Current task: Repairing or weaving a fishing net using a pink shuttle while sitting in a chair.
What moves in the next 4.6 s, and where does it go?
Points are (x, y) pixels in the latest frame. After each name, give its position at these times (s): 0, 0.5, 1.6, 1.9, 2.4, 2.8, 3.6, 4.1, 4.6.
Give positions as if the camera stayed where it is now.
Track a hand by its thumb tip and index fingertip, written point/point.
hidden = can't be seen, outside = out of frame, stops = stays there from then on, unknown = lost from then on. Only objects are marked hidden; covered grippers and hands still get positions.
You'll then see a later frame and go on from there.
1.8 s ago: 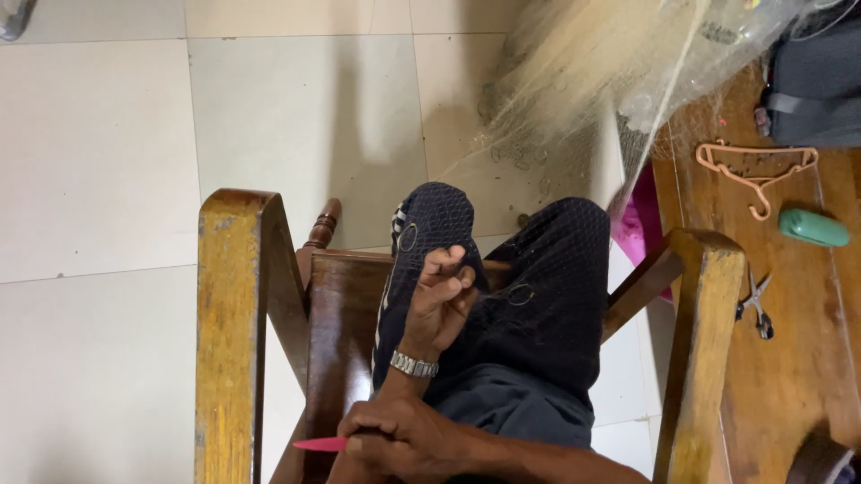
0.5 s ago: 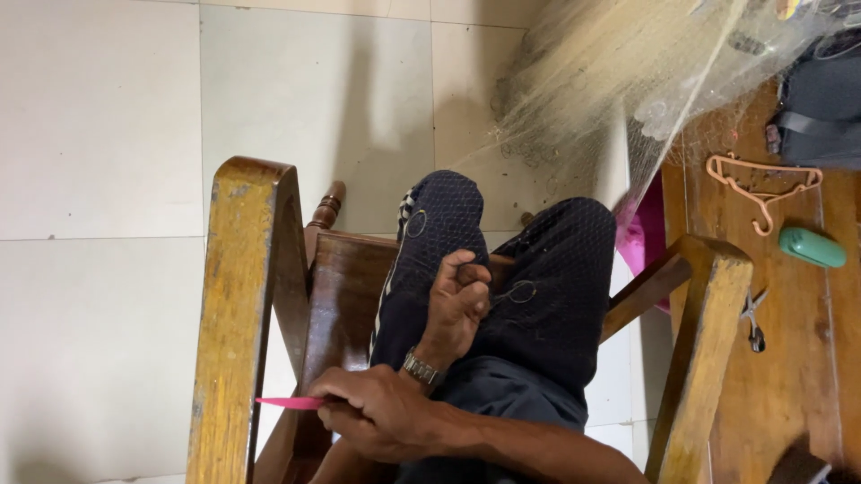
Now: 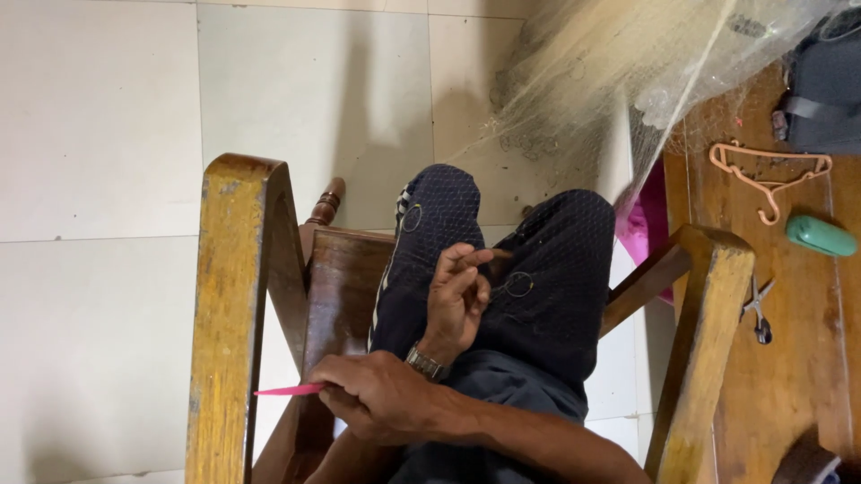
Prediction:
pink netting shuttle: (312, 389) (472, 234) (517, 211) (511, 218) (471, 282) (463, 355) (760, 283) (770, 262) (628, 271)
translucent nylon fishing net: (603, 97) (605, 99) (600, 104) (600, 103) (602, 100) (604, 98) (613, 103) (620, 104) (618, 107)
left hand: (473, 268)/(470, 252) (481, 270)/(474, 244) (473, 269)/(478, 246) (476, 268)/(484, 254) (474, 263)/(476, 264) (479, 275)/(485, 257) (477, 259)/(485, 262) (475, 255)/(480, 262) (471, 274)/(474, 248)
right hand: (322, 391)/(313, 392) (480, 240)/(484, 228) (514, 215)/(510, 222) (511, 221)/(509, 229) (468, 280)/(466, 267) (458, 350)/(450, 351) (753, 285)/(747, 276) (770, 261)/(767, 253) (621, 280)/(609, 273)

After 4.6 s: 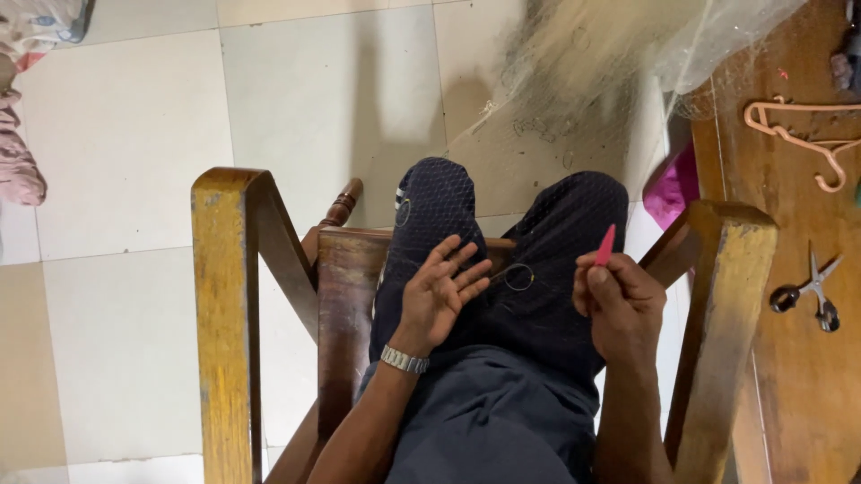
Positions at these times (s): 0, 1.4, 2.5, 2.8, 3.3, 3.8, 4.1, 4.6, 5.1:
pink netting shuttle: (603, 255) (518, 274) (414, 234) (294, 165) (243, 310) (507, 247) (503, 248) (455, 240) (478, 300)
left hand: (449, 266)/(457, 239) (460, 260)/(460, 257) (469, 256)/(470, 256) (466, 259)/(465, 255) (463, 253)/(464, 253) (467, 258)/(459, 261) (466, 256)/(461, 257) (466, 247)/(463, 253) (468, 254)/(464, 260)
right hand: (595, 266)/(583, 259) (505, 268)/(501, 259) (403, 252)/(390, 246) (286, 183)/(280, 168) (288, 294)/(254, 291) (518, 251)/(508, 243) (510, 248)/(505, 240) (454, 235)/(452, 227) (334, 406)/(326, 404)

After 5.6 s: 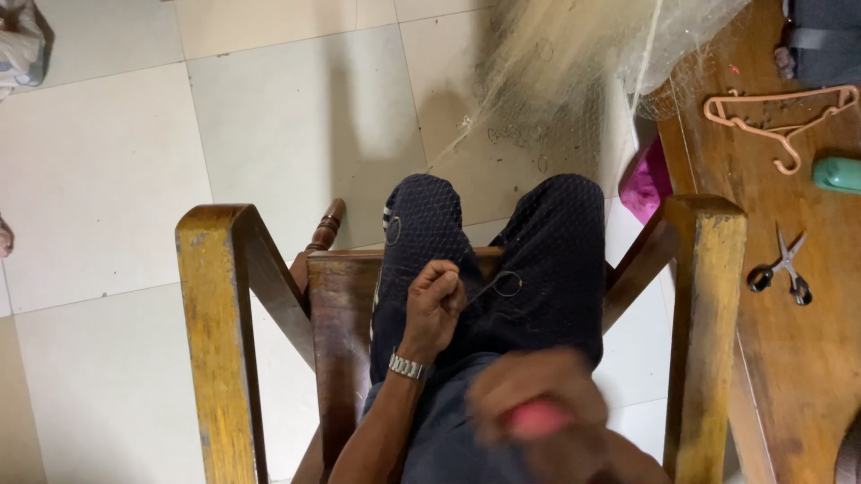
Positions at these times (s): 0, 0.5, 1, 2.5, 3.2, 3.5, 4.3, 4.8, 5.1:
pink netting shuttle: (535, 419) (561, 258) (244, 464) (478, 266) (457, 258) (456, 257) (418, 317) (498, 437) (727, 272)
left hand: (456, 276)/(454, 278) (450, 287)/(445, 274) (416, 296)/(453, 303) (439, 284)/(453, 289) (408, 270)/(412, 271) (407, 271)/(411, 270) (432, 273)/(437, 274) (442, 281)/(439, 277) (448, 285)/(443, 281)
right hand: (513, 429)/(500, 428) (540, 298)/(549, 280) (277, 455)/(277, 454) (482, 265)/(479, 260) (457, 257)/(459, 256) (456, 249)/(460, 253) (407, 350)/(399, 343) (504, 436)/(488, 422) (774, 257)/(750, 256)

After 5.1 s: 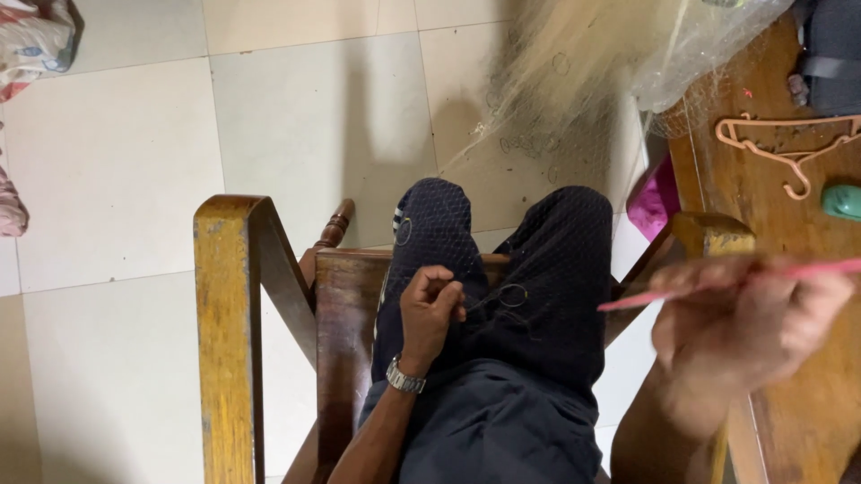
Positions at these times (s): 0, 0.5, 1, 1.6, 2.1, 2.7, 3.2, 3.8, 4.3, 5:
pink netting shuttle: (740, 282) (701, 211) (690, 296) (693, 315) (704, 322) (602, 312) (540, 257) (528, 260) (531, 267) (528, 249)
translucent nylon fishing net: (581, 90) (595, 86) (605, 87) (613, 83) (605, 85) (608, 88) (603, 91) (610, 94) (608, 92) (600, 89)
left hand: (458, 284)/(452, 280) (457, 279)/(456, 270) (442, 281)/(438, 270) (453, 258)/(456, 260) (444, 254)/(457, 254) (438, 248)/(443, 247) (443, 249)/(446, 249) (446, 251)/(449, 252) (448, 252)/(449, 259) (445, 252)/(443, 256)
right hand: (788, 269)/(764, 267) (728, 187)/(731, 192) (711, 281)/(699, 277) (711, 309)/(702, 296) (721, 314)/(714, 299) (596, 298)/(594, 278) (522, 252)/(516, 250) (513, 263)/(499, 268) (514, 269)/(500, 274) (515, 255)/(503, 253)

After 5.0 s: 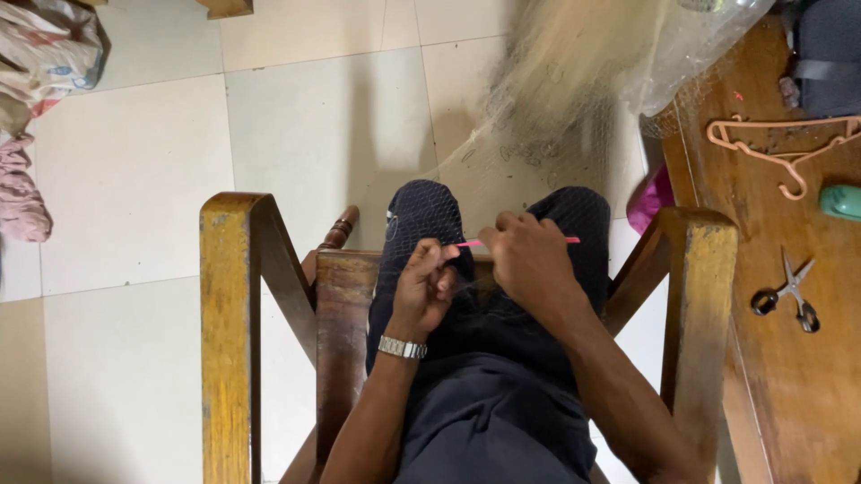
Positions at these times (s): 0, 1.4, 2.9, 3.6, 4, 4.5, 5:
pink netting shuttle: (514, 242) (473, 206) (467, 203) (471, 207) (440, 238) (438, 263) (381, 336)
translucent nylon fishing net: (579, 89) (559, 92) (546, 90) (550, 86) (556, 85) (546, 88) (554, 86)
right hand: (501, 247)/(490, 247) (483, 231)/(481, 230) (479, 179)/(479, 193) (475, 200)/(480, 207) (449, 235)/(433, 227) (440, 255)/(433, 250) (363, 352)/(358, 355)

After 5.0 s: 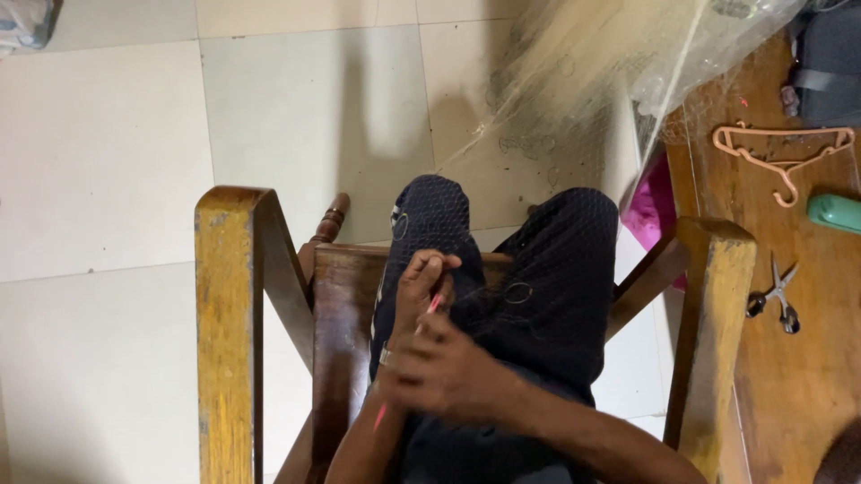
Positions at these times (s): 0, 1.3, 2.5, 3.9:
pink netting shuttle: (409, 356) (291, 426) (287, 416) (500, 257)
translucent nylon fishing net: (592, 91) (567, 107) (566, 104) (569, 97)
left hand: (438, 258)/(443, 263) (442, 266)/(425, 266) (450, 274)/(433, 271) (465, 269)/(439, 274)
right hand: (391, 374)/(384, 377) (314, 418)/(295, 420) (309, 414)/(290, 410) (515, 252)/(509, 240)

